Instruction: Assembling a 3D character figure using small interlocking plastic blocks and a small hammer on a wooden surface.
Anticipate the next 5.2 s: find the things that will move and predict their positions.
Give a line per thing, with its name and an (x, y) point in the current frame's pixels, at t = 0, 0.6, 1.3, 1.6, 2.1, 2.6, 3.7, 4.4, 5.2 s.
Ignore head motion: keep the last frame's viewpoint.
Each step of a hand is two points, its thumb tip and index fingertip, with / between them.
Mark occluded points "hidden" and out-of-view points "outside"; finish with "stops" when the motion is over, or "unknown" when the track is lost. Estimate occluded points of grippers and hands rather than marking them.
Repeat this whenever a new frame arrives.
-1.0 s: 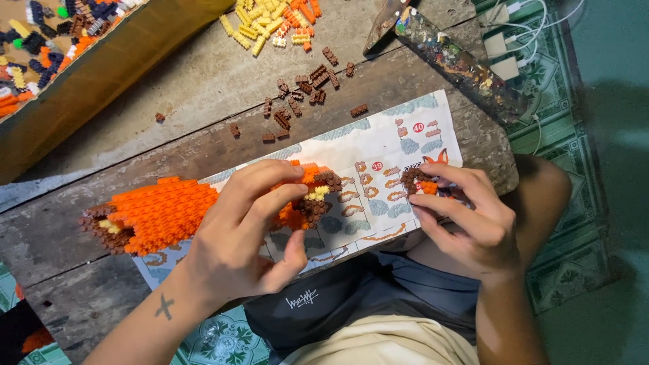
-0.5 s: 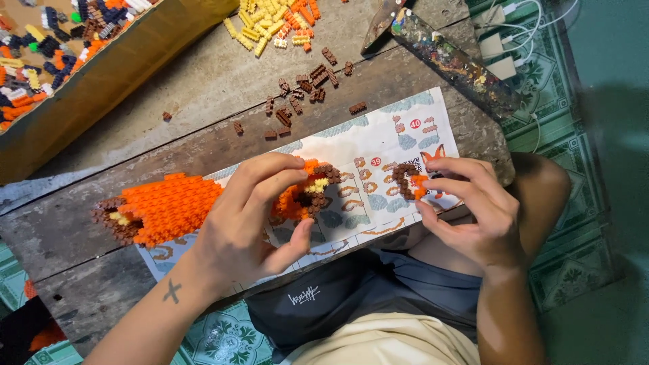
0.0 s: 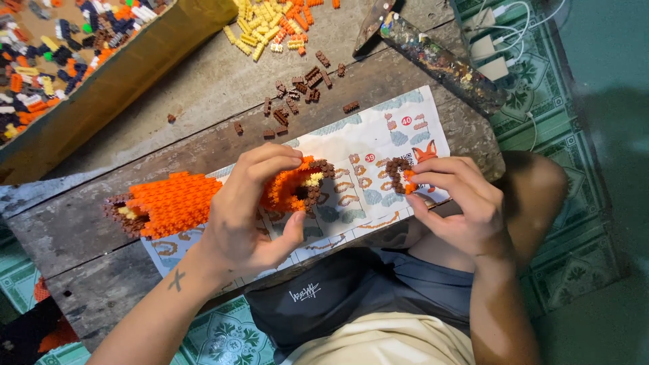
orange block fox-ear assembly: (231, 197) (229, 198) (230, 198) (229, 198) (230, 198) (230, 198) (233, 200) (210, 216) (234, 203)
small brown and orange block assembly: (402, 176) (402, 176) (401, 176) (402, 172) (401, 172) (405, 174) (416, 167) (413, 167) (411, 169)
left hand: (303, 208)/(293, 164) (294, 206)/(292, 169) (290, 205)/(292, 171) (289, 204)/(293, 170) (289, 205)/(293, 172) (296, 215)/(292, 174) (312, 214)/(296, 159) (101, 217)/(110, 190) (179, 238)/(137, 169)
right hand: (410, 189)/(413, 179) (405, 194)/(407, 182) (403, 193)/(403, 181) (405, 193)/(396, 185) (406, 191)/(396, 186) (405, 193)/(398, 187) (418, 185)/(409, 180) (416, 185)/(408, 178) (416, 184)/(416, 174)

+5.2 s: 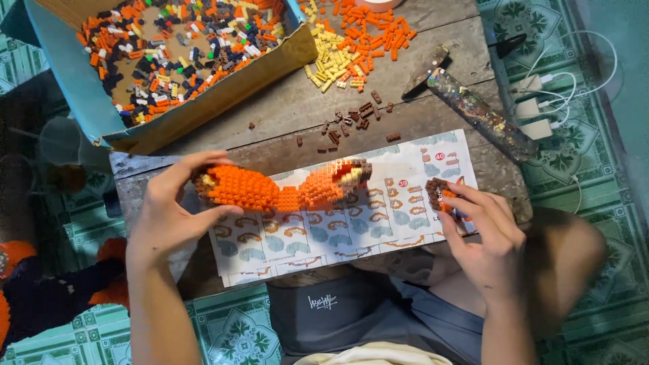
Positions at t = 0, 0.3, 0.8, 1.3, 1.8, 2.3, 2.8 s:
orange block fox-ear assembly: (287, 194) (286, 192) (289, 198) (327, 194) (353, 176) (333, 187) (391, 196)
small brown and orange block assembly: (441, 195) (440, 194) (441, 195) (474, 189) (488, 194) (483, 184) (410, 198)
left hand: (240, 213)/(225, 153) (237, 204)/(211, 140) (245, 221)/(218, 159) (277, 221)/(253, 160) (308, 183)/(295, 126) (282, 200)/(275, 140) (349, 223)/(340, 169)
right hand: (444, 209)/(445, 200) (446, 208)/(445, 200) (445, 208)/(443, 199) (480, 203)/(481, 194) (499, 210)/(491, 202) (485, 198)/(481, 190) (415, 223)/(419, 209)

